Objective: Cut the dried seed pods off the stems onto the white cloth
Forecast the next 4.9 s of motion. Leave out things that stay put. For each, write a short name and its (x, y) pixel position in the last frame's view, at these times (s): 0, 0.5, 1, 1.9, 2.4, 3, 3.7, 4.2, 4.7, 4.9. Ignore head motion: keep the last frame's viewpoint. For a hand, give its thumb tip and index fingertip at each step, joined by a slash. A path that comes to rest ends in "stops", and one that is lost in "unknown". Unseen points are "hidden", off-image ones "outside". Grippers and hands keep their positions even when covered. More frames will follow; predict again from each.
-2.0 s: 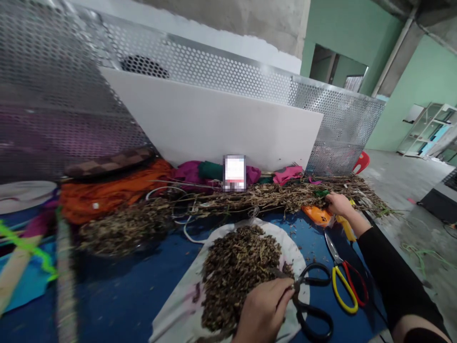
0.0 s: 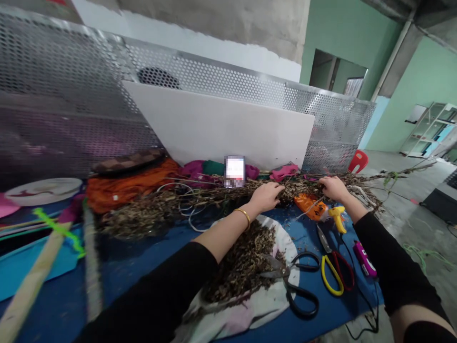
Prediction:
bundle of long dried stems: (277, 192) (269, 188) (266, 182) (262, 181) (262, 181) (263, 183) (267, 193) stops
small dried sprig with seed pods: hidden hidden hidden hidden hidden hidden (302, 206) (260, 223) (241, 241) (237, 251)
left hand: (278, 199)/(285, 190) (297, 196)/(300, 184) (292, 181)/(293, 179) (291, 177)/(290, 174) (292, 178)/(290, 175) (293, 181)/(292, 179) (297, 204)/(308, 195) (253, 218)/(258, 215) (238, 223)/(256, 230) (240, 224)/(256, 231)
right hand: (325, 189)/(319, 186) (320, 184)/(313, 182) (333, 193)/(329, 193) (318, 202)/(324, 194) (313, 197)/(316, 193) unknown

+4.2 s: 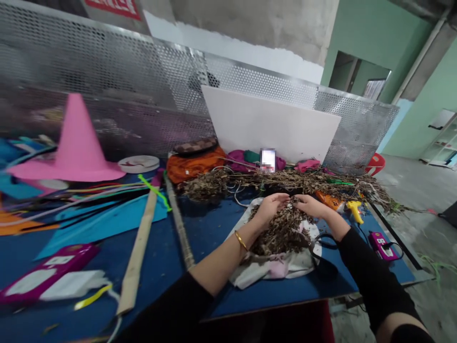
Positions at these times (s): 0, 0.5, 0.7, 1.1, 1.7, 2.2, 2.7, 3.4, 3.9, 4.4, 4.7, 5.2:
small dried sprig with seed pods: (291, 202) (277, 214) (275, 220) (281, 220) (292, 219) (298, 217) (295, 215) (308, 215) hidden hidden hidden hidden
left hand: (287, 197)/(289, 196) (276, 199)/(289, 207) (276, 201)/(288, 208) (272, 203)/(281, 205) (266, 195)/(264, 210) (274, 200)/(276, 203) (284, 225)/(284, 223) (273, 199)/(275, 202) (272, 199)/(273, 208) unknown
right hand: (295, 204)/(291, 205) (281, 212)/(278, 208) (277, 223)/(272, 214) (275, 232)/(265, 215) (296, 213)/(291, 212) (306, 215)/(303, 216) (303, 215)/(300, 215) (314, 221)/(310, 219) (323, 214)/(319, 216) (331, 161)/(335, 156) (288, 207)/(286, 198) (275, 227)/(277, 206)

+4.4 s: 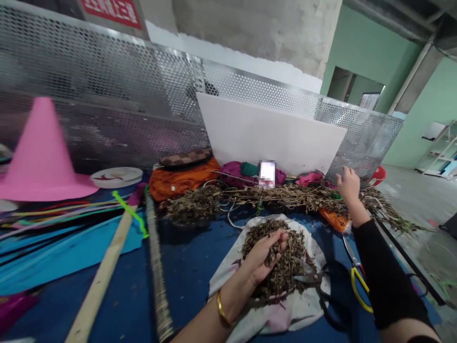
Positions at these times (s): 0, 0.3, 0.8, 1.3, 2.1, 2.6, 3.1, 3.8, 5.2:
right hand: (338, 176)/(342, 170) (294, 233)/(291, 220) (279, 260)/(282, 233) (277, 258)/(270, 246) (286, 258)/(278, 242) (284, 257)/(281, 239) (276, 260)/(270, 241) (291, 245)/(283, 238) (341, 300)/(323, 266)

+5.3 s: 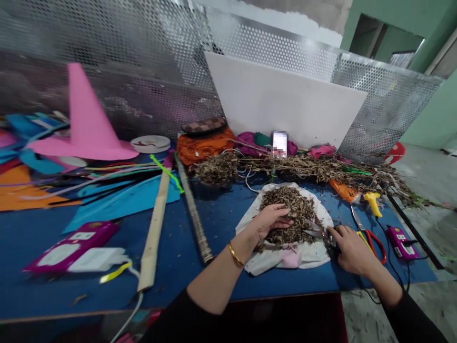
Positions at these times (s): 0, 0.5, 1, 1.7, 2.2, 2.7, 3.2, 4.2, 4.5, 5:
black-handled scissors: (328, 238) (331, 237) (332, 234) (309, 220) (308, 224) stops
right hand: (344, 253)/(328, 229) (340, 247)/(334, 226) (341, 248)/(334, 227) (308, 233)/(308, 213) (314, 236)/(306, 219) (313, 235)/(306, 219) (311, 231)/(308, 218) (311, 232)/(309, 220) (308, 234)/(307, 222) (306, 234)/(306, 220)

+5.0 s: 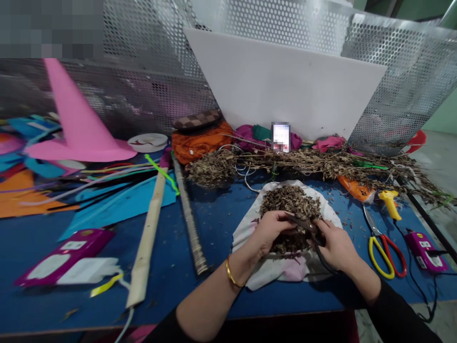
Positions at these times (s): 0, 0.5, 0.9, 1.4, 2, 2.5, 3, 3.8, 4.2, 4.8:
left hand: (299, 225)/(298, 220) (293, 213)/(293, 202) (296, 217)/(291, 212) (297, 218)/(292, 216) (298, 220)/(294, 218) (294, 216)/(291, 212) (293, 215)/(289, 210) (296, 221)/(292, 217) (296, 222)/(290, 218) (291, 213)/(287, 210)

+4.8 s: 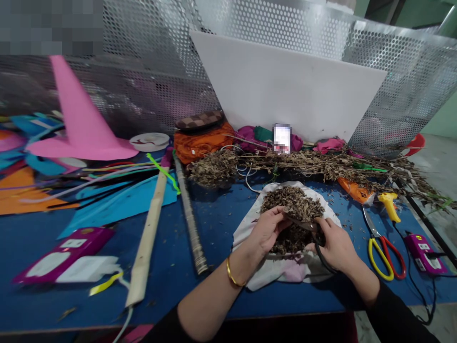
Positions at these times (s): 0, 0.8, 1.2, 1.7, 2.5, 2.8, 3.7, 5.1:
black-handled scissors: (314, 230) (315, 234) (314, 232) (315, 233) (314, 235) (313, 234) (323, 234) (343, 228)
left hand: (292, 214)/(288, 211) (293, 217)/(289, 211) (295, 220)/(290, 215) (291, 210)/(291, 212) (295, 221)/(292, 220) (296, 220)/(292, 219) (284, 210)/(293, 206) (313, 227)/(315, 217)
right hand: (312, 242)/(315, 222) (310, 242)/(314, 230) (309, 242)/(314, 228) (311, 242)/(315, 230) (309, 243)/(313, 230) (309, 242)/(313, 227) (314, 240)/(315, 225) (346, 235)/(351, 231)

